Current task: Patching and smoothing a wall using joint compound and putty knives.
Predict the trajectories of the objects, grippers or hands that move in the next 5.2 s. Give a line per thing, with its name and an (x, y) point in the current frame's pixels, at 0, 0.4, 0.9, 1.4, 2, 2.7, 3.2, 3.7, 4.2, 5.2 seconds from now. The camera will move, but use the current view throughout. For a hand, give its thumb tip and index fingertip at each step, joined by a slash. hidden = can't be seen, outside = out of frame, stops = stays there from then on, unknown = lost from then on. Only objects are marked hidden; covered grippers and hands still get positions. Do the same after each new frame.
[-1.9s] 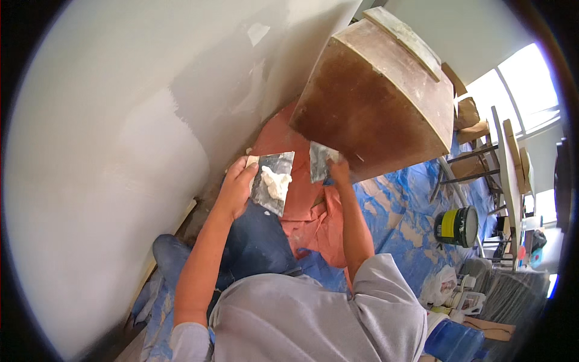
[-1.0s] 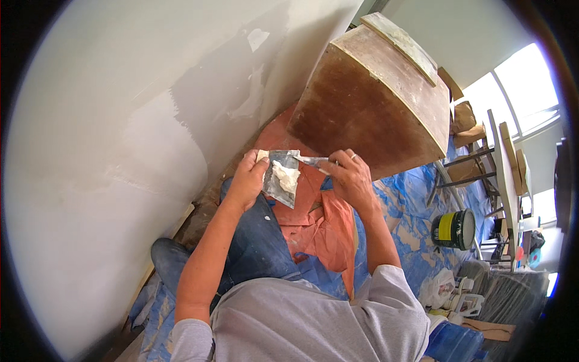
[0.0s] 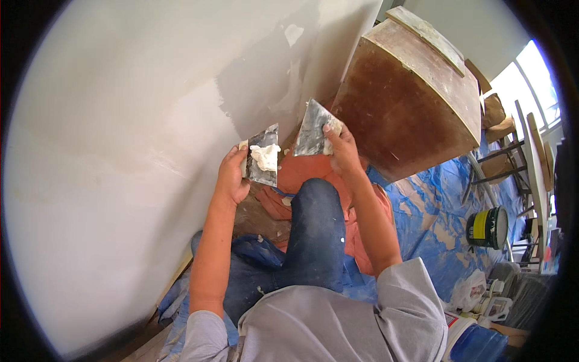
wide steel putty knife: (262, 157) (258, 157) (258, 160) (247, 180) (244, 173) (238, 175) (207, 210) (200, 234) (202, 241) (182, 263)
wide steel putty knife: (316, 129) (295, 157) (303, 117) (364, 64) (283, 159) (264, 170) (322, 44) (291, 10) (322, 13) (332, 15)
left hand: (247, 146)/(255, 143) (245, 148)/(253, 145) (239, 147)/(245, 142) (231, 167)/(237, 161) (225, 157)/(234, 154) (224, 158)/(232, 155) (190, 202)/(195, 193) (183, 228)/(186, 219) (184, 235)/(188, 225) (165, 260)/(166, 247)
right hand: (327, 127)/(323, 122) (302, 141)/(296, 138) (322, 130)/(315, 122) (368, 68)/(371, 70) (305, 166)/(285, 163) (290, 178)/(265, 179) (328, 54)/(327, 48) (305, 23)/(308, 11) (322, 16)/(324, 12) (329, 24)/(332, 21)

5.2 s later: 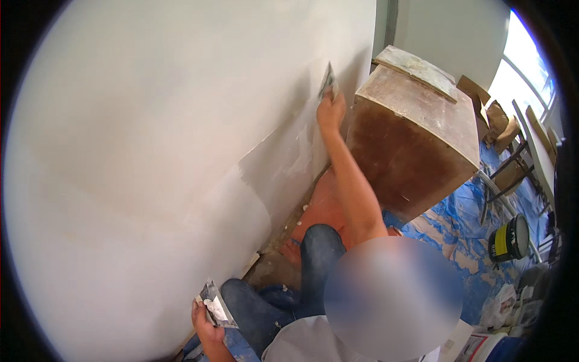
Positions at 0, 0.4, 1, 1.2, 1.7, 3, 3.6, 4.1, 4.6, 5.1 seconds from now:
wide steel putty knife: (214, 306) (223, 301) (220, 305) (220, 301) (222, 301) (235, 267) (212, 278) (217, 305) (249, 280) (223, 295)
wide steel putty knife: (328, 81) (290, 72) (197, 213) (177, 188) (156, 179) (266, 245) (268, 252) (270, 253) (258, 270) (259, 263)
left hand: (199, 302)/(200, 292) (206, 297)/(208, 288) (204, 301)/(205, 291) (205, 299)/(206, 289) (206, 299)/(208, 290) (217, 270)/(220, 264) (193, 278)/(196, 268) (203, 304)/(207, 296) (236, 287)/(237, 284) (211, 300)/(212, 294)
right hand: (327, 92)/(329, 87) (287, 91)/(289, 79) (211, 225)/(190, 215) (196, 202)/(174, 197) (182, 193)/(153, 189) (281, 250)/(263, 247) (282, 257)/(267, 253) (276, 253)/(272, 252) (270, 278)/(259, 268) (260, 265)/(260, 262)

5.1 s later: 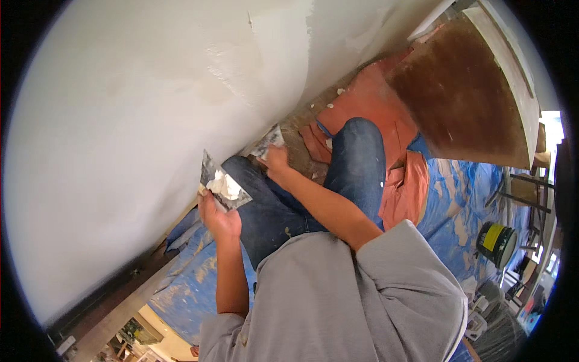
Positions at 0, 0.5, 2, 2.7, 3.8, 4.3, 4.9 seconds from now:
wide steel putty knife: (221, 184) (221, 190) (251, 178) (243, 160) (213, 193) (219, 206) (224, 207)
wide steel putty knife: (270, 143) (274, 138) (278, 174) (269, 175) (295, 126) (281, 136) (271, 125)
left hand: (204, 191)/(206, 181) (203, 196)/(206, 185) (230, 161)/(238, 149) (228, 168)/(231, 159) (193, 193)/(197, 181) (202, 203)/(204, 190) (205, 205)/(207, 190)
right hand: (270, 145)/(271, 142) (271, 139)/(273, 135) (318, 197)/(278, 192) (284, 180)/(264, 171) (303, 135)/(296, 123) (287, 136)/(283, 135) (269, 126)/(271, 121)

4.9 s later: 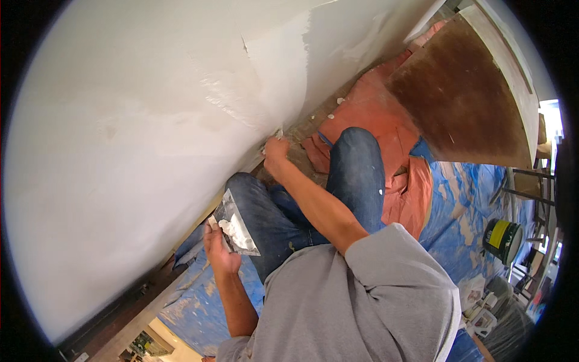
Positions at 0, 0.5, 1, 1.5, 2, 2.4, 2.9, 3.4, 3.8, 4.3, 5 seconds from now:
wide steel putty knife: (233, 225) (232, 225) (230, 222) (221, 226) (227, 223) (225, 224) (223, 226) (240, 187) (250, 194) (254, 199) (217, 216)
wide steel putty knife: (273, 139) (279, 144) (270, 135) (279, 149) (271, 130) (280, 151) (253, 141) (270, 205) (297, 176) (271, 205) (281, 137)
left hand: (214, 224)/(215, 209) (212, 223)/(212, 208) (209, 224)/(210, 210) (204, 225)/(204, 212) (206, 225)/(207, 210) (205, 226)/(205, 212) (205, 227)/(206, 213) (223, 198)/(223, 188) (223, 192)/(228, 180) (229, 192)/(232, 178) (199, 223)/(199, 213)
right hand: (272, 140)/(273, 136) (280, 142)/(279, 139) (265, 130)/(266, 125) (282, 147)/(281, 140) (263, 131)/(269, 126) (279, 149)/(278, 144) (254, 140)/(253, 137) (286, 210)/(265, 201) (323, 182)/(292, 182) (308, 220)/(276, 227) (281, 139)/(279, 133)

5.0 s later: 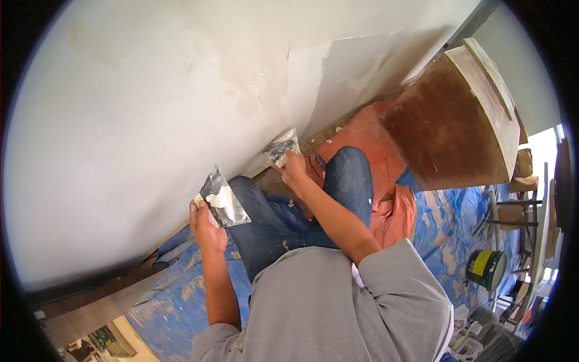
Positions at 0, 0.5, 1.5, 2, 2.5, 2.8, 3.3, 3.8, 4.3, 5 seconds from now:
wide steel putty knife: (220, 199) (208, 203) (205, 210) (211, 211) (209, 214) (214, 214) (214, 206) (255, 164) (264, 174) (218, 188)
wide steel putty knife: (283, 148) (271, 107) (254, 114) (277, 131) (285, 159) (281, 150) (267, 100) (285, 176) (295, 165) (309, 126)
left hand: (202, 202)/(204, 193) (192, 206)/(194, 196) (189, 213)/(189, 202) (194, 213)/(194, 200) (192, 217)/(193, 206) (197, 215)/(197, 203) (196, 208)/(198, 195) (238, 170)/(240, 161) (237, 164)/(245, 153) (199, 190)/(200, 178)
right hand: (284, 148)/(282, 144) (264, 101)/(263, 96) (249, 127)/(255, 114) (273, 123)/(275, 123) (289, 156)/(285, 155) (284, 145)/(280, 144) (268, 94)/(261, 93) (295, 191)/(284, 175) (320, 180)/(295, 181) (314, 135)/(306, 119)

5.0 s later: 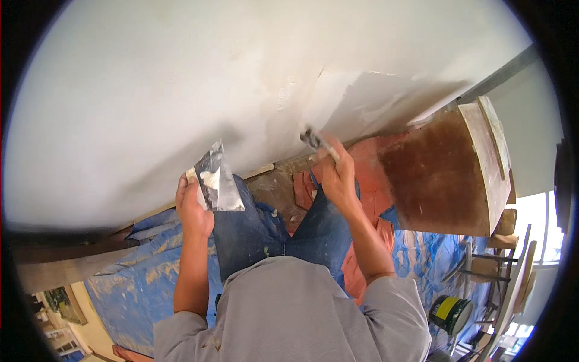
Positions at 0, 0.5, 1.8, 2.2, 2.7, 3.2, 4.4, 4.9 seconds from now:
wide steel putty knife: (214, 180) (204, 196) (199, 199) (193, 201) (204, 198) (212, 197) (198, 201) (207, 197)
wide steel putty knife: (318, 143) (338, 81) (381, 95) (416, 96) (420, 78) (434, 79) (417, 92) (423, 66)
left hand: (195, 177)/(198, 166) (185, 195)/(189, 182) (180, 198)/(183, 185) (176, 200)/(175, 189) (182, 195)/(183, 182) (190, 190)/(195, 176) (176, 201)/(177, 187) (182, 195)/(185, 179)
right hand: (321, 153)/(317, 136) (325, 97)/(340, 81) (379, 99)/(384, 91) (418, 97)/(420, 93) (415, 83)/(422, 79) (435, 84)/(436, 80) (415, 96)/(415, 91) (415, 71)/(421, 69)

